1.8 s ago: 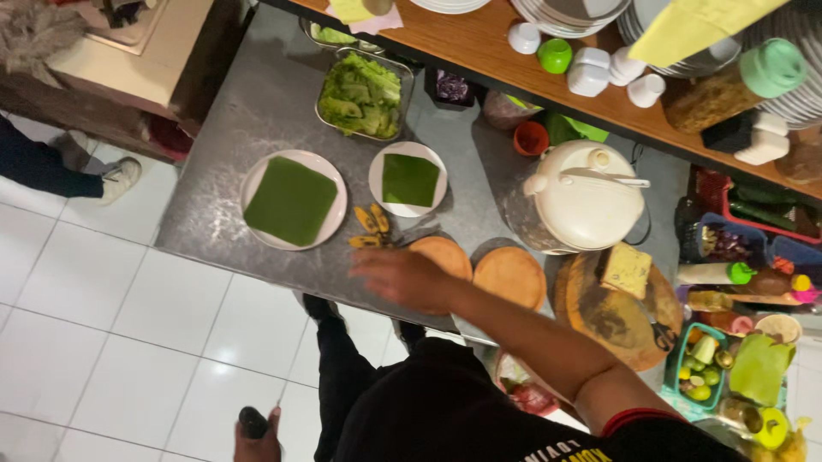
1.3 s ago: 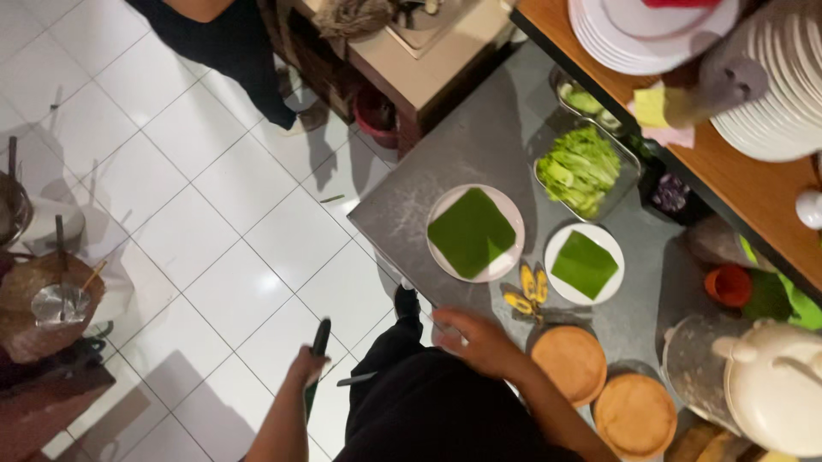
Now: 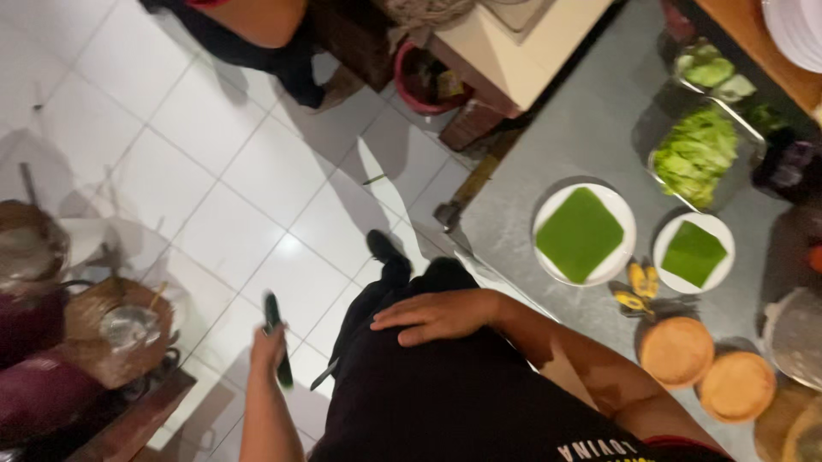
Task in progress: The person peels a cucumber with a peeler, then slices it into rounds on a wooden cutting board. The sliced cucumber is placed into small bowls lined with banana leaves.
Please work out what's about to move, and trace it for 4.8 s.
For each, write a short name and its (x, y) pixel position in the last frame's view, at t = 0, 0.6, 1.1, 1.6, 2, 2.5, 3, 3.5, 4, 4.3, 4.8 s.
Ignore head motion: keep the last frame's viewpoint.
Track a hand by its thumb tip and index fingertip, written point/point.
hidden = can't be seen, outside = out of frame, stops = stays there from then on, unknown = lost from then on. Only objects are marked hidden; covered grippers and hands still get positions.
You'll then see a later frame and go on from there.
slender dark green cucumber: (277, 340) (271, 298) (267, 180) (286, 209) (278, 216) (291, 207) (279, 289) (250, 459) outside outside outside
left hand: (288, 320)/(279, 326) (288, 298)/(273, 299) (282, 189)/(255, 178) (299, 219)/(280, 208) (289, 214)/(281, 202) (302, 206)/(279, 202) (282, 308)/(278, 313) (340, 437)/(340, 414) outside outside outside
right hand: (403, 337)/(376, 323) (329, 204)/(305, 204) (337, 21)/(315, 50) (328, 21)/(305, 55) (323, 130)/(304, 141) (327, 202)/(317, 178) (301, 274)/(314, 261) outside outside outside outside

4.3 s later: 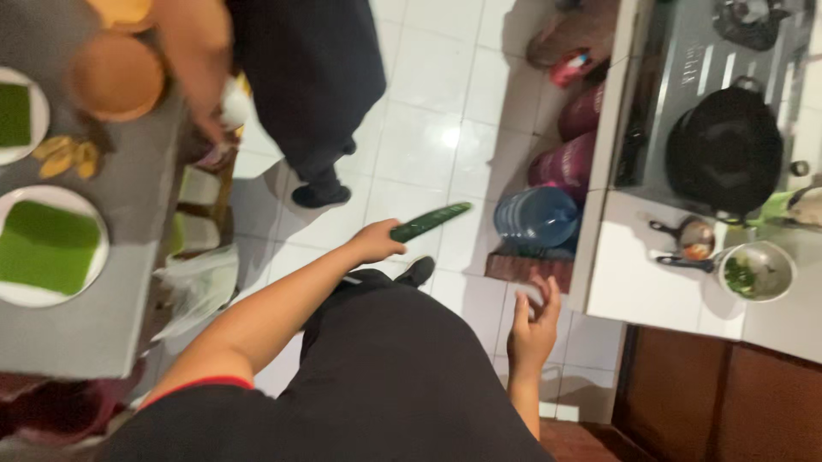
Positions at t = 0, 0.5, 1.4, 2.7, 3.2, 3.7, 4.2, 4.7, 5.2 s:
slender dark green cucumber: (428, 222) (422, 143) outside outside hidden hidden hidden hidden hidden
left hand: (403, 251)/(403, 234) (417, 175)/(404, 162) outside outside unknown
right hand: (520, 297)/(549, 280) (558, 177)/(560, 163) outside outside outside outside outside outside outside

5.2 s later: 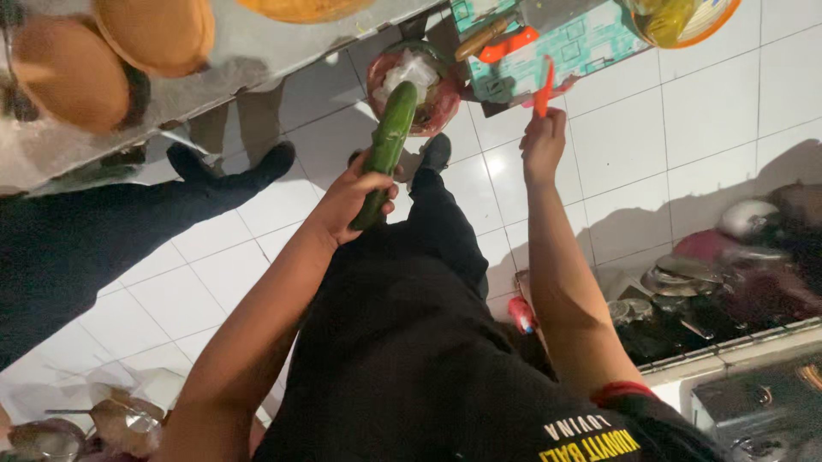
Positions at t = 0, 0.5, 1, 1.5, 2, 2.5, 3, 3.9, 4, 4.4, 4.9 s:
thick green cucumber: (384, 154) (384, 158) (373, 159) (388, 166) (386, 157) (393, 151) (369, 151) (381, 154) (383, 152) (337, 149) (353, 136)
orange vegetable peeler: (543, 90) (399, 169) (449, 117) (437, 81) (417, 151) (413, 150) (394, 124) (439, 57) (447, 44) (458, 60) (374, 152)
left hand: (390, 180)/(398, 158) (389, 197)/(383, 135) (379, 197)/(367, 142) (397, 196)/(386, 150) (387, 167)/(395, 153) (386, 160)/(404, 157) (363, 163)/(375, 162) (366, 174)/(384, 164) (365, 176)/(383, 160) (318, 166)/(343, 144) (330, 143)/(356, 151)
right hand: (542, 105)/(535, 107) (410, 181)/(414, 162) (436, 116)/(451, 127) (416, 88)/(423, 83) (430, 165)/(437, 154) (422, 172)/(425, 159) (405, 142)/(412, 131) (426, 68)/(431, 74) (423, 59)/(436, 59) (435, 64)/(453, 67) (390, 165)/(396, 150)

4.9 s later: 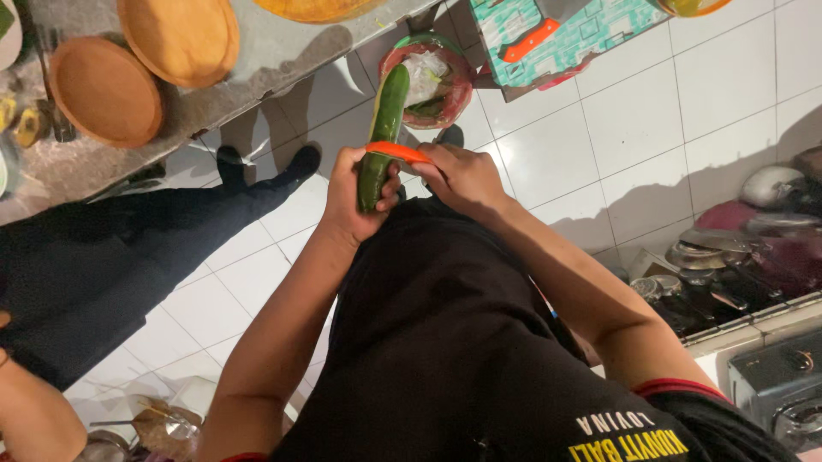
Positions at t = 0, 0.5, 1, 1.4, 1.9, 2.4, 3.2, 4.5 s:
thick green cucumber: (383, 139) (410, 158) (367, 162) (379, 146) (409, 161) (392, 160) (317, 162) outside
orange vegetable peeler: (401, 153) (473, 63) (475, 61) (412, 150) (464, 80) (500, 35) (536, 11) outside
left hand: (361, 147)/(386, 154) (389, 169)/(411, 182) (353, 170)/(382, 166) (363, 157)/(386, 160) (383, 175)/(406, 192) (371, 161)/(412, 162) (313, 159)/(322, 151) outside
right hand: (420, 166)/(425, 150) (470, 71)/(461, 85) (455, 72)/(474, 69) (434, 169)/(435, 151) (465, 101)/(473, 95) (468, 57)/(485, 53) (529, 25)/(535, 33) outside

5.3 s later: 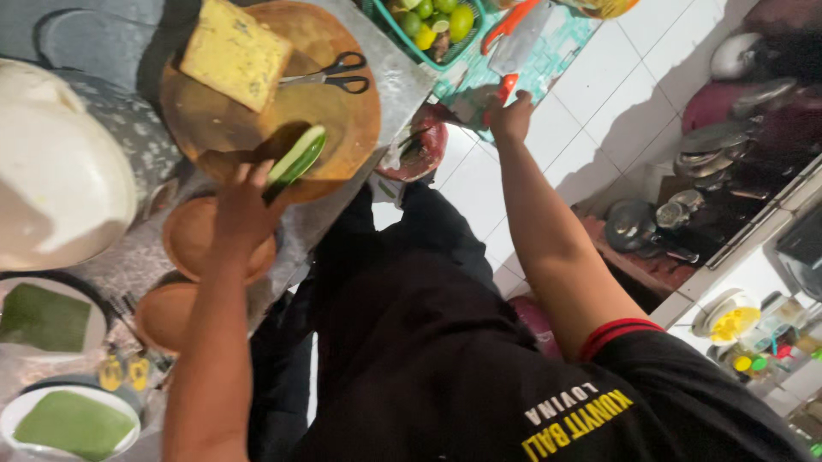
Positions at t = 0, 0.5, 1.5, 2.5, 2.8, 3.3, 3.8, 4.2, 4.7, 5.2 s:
thick green cucumber: (285, 169) (272, 151) (254, 160) (256, 159) (252, 160) (254, 159) (325, 191) (386, 183) (406, 222) (409, 219)
orange vegetable peeler: (509, 23) (509, 23) (509, 23) (509, 23) (509, 23) (509, 23) (498, 66) (489, 101) (424, 192) (426, 239)
cleaver with orange handle: (516, 54) (503, 73) (364, 150) (420, 166) (476, 164) (517, 72) (496, 87) stops
left hand: (297, 179)/(281, 133) (306, 160)/(304, 117) (301, 163)/(306, 138) (325, 151)/(317, 119) (374, 148)/(383, 130) (248, 171)/(227, 108) (326, 230)/(301, 190) (403, 224)/(370, 198) (422, 254)/(394, 233) (428, 254)/(400, 231)
right hand: (484, 65)/(519, 61) (493, 72)/(509, 68) (398, 191)/(396, 175) (418, 205)/(429, 205) (477, 197)/(483, 201) (503, 84)/(517, 73) unknown

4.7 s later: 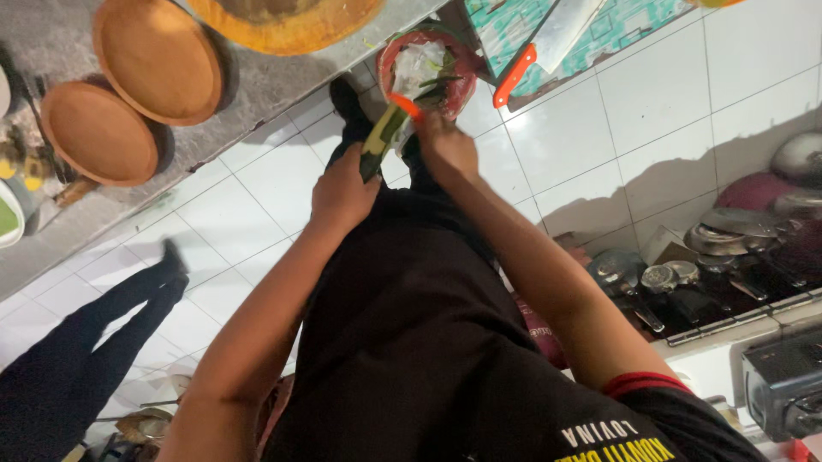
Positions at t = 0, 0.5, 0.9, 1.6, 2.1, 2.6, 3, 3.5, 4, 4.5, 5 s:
orange vegetable peeler: (410, 108) (385, 156) (445, 118) (441, 125) (395, 149) (455, 118) (444, 123) (450, 112) (448, 114) (421, 110) (476, 116)
left hand: (379, 177)/(360, 141) (384, 177)/(368, 142) (389, 176)/(379, 151) (398, 168)/(393, 171) (388, 150)/(392, 147) (390, 136)/(401, 151) (389, 115)/(401, 138) (384, 132)/(394, 150) (378, 125)/(403, 149) stops
right hand: (420, 123)/(427, 113) (404, 143)/(416, 138) (441, 123)/(455, 133) (442, 136)/(451, 141) (415, 143)/(427, 136) (450, 121)/(462, 130) (440, 131)/(449, 127) (443, 110)/(454, 114) (448, 124)/(458, 119) (421, 124)/(434, 121) (485, 105)/(495, 102)

